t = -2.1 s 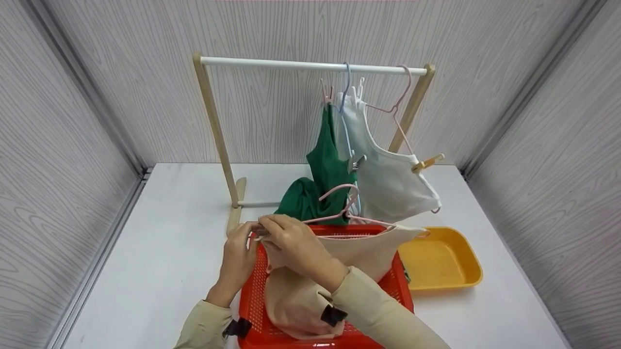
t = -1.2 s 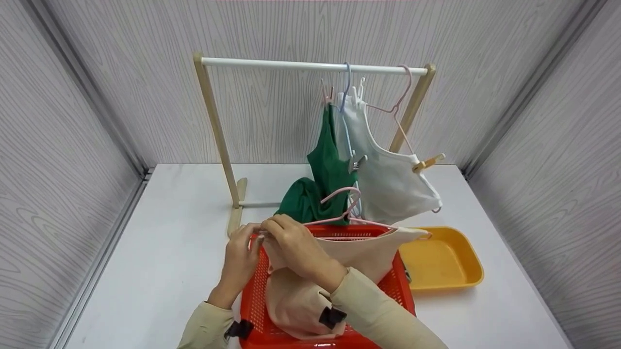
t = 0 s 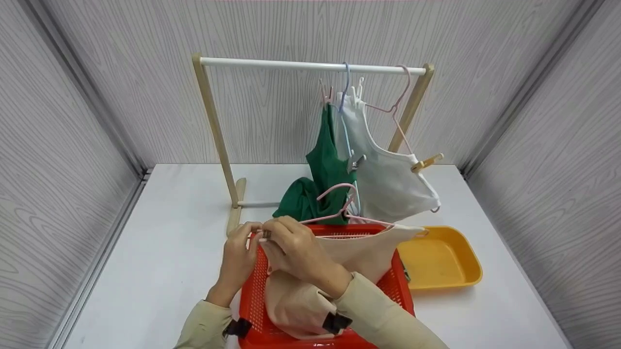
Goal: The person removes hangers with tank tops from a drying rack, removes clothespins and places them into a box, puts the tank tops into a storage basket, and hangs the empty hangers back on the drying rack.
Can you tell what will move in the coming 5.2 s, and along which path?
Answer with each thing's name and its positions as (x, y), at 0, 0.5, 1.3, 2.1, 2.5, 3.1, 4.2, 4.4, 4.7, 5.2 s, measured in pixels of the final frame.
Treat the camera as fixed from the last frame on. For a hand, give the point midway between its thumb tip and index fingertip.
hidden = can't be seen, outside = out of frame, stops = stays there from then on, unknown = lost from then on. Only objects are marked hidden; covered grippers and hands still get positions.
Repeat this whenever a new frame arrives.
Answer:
beige tank top: (313, 285) (313, 288) (317, 287) (318, 279) (320, 276) stops
pinkish-brown clothespin: (263, 236) (268, 243) (287, 251) (312, 249) (327, 249) (352, 249) (397, 247) (404, 249) (411, 251) (415, 255)
right hand: (257, 230) (262, 236) (282, 242) (307, 242) (323, 241) (348, 243) (392, 242) (399, 242) (406, 245) (410, 250)

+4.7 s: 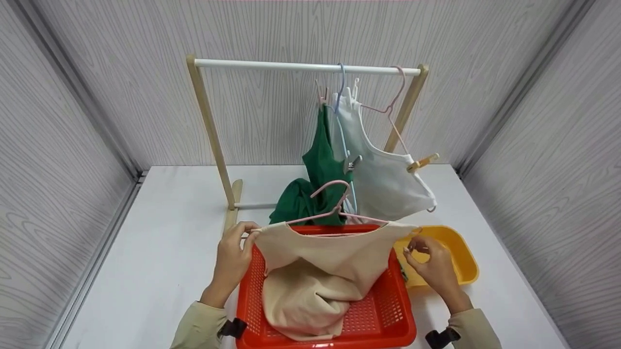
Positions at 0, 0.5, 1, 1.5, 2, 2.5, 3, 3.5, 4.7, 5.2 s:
pinkish-brown clothespin: (408, 251) (412, 255) (411, 262) (413, 267) (413, 270) stops
right hand: (403, 244) (407, 249) (407, 256) (407, 259) (407, 261) (408, 254) (407, 247) (413, 234) (397, 228) (395, 229)

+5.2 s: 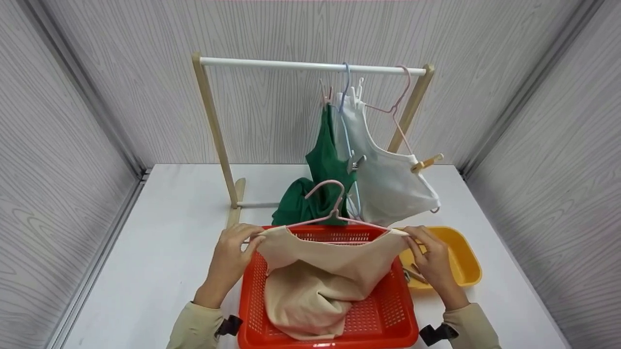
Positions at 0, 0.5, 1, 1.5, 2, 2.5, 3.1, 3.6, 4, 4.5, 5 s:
pink wire hanger: (334, 214) (327, 213) (319, 219) (318, 216) (315, 215) (313, 213) (312, 209) (313, 211) (314, 213) (321, 223) (323, 225)
left hand: (262, 231) (265, 227) (274, 230) (273, 226) (270, 226) (268, 226) (267, 224) (268, 226) (270, 227) (276, 233) (278, 234)
right hand: (399, 230) (394, 229) (388, 231) (385, 232) (405, 230) (413, 235) (407, 247) (390, 268) (378, 295) (366, 313) (367, 293)

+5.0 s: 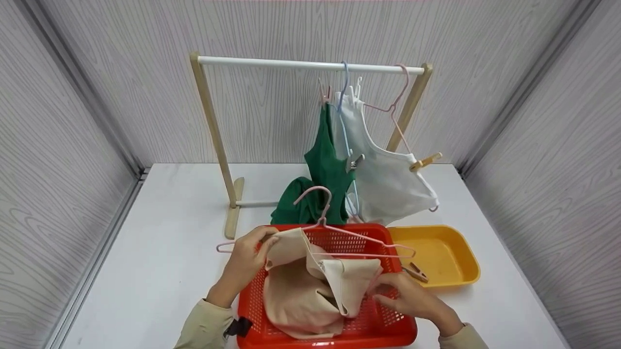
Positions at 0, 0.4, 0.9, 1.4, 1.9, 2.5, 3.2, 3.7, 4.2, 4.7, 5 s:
pink wire hanger: (322, 224) (323, 225) (325, 226) (326, 225) (325, 222) (327, 223) (345, 219) (356, 219) (369, 215) (386, 209) (400, 203)
left hand: (277, 233) (278, 233) (279, 234) (281, 232) (280, 229) (280, 230) (272, 229) (266, 229) (259, 227) (255, 228) (253, 228)
right hand: (366, 292) (373, 269) (390, 247) (381, 243) (381, 242) (385, 242) (402, 242) (416, 242) (430, 240) (440, 240) (448, 240)

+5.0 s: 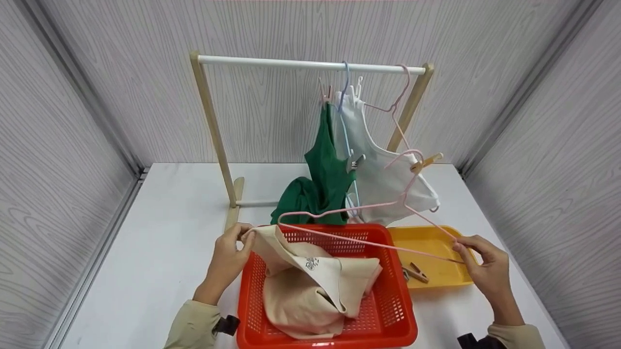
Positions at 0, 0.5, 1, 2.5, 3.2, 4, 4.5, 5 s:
beige tank top: (313, 283) (316, 289) stops
pink wire hanger: (401, 204) (394, 204) (384, 207) (327, 210) (296, 193) (281, 143) (278, 101) (261, 99)
left hand: (253, 228) (284, 253) (287, 296) (314, 302) (311, 284) (308, 287) stops
right hand: (448, 241) (441, 240) (435, 241) (391, 237) (366, 222) (345, 184) (328, 154) (310, 150)

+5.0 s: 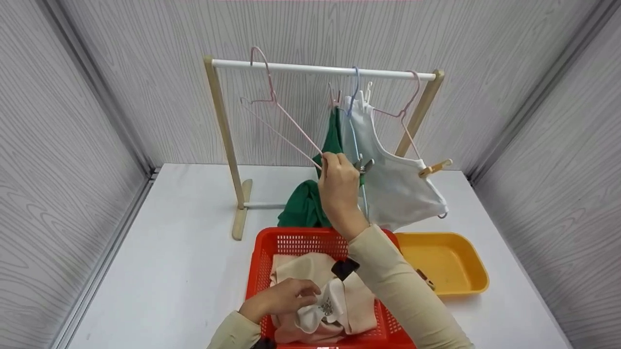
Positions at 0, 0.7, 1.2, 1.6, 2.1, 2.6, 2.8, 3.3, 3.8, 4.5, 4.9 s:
pink wire hanger: (274, 103) (274, 109) (263, 114) (272, 114) (265, 115) stops
left hand: (315, 293) (313, 294) (314, 292) (313, 288) (311, 277) (308, 266) (306, 263) (307, 262) (304, 261) (286, 252) (273, 246)
right hand: (319, 153) (310, 161) (296, 178) (299, 184) (310, 192) (325, 191) (331, 189) (345, 184) (358, 179) stops

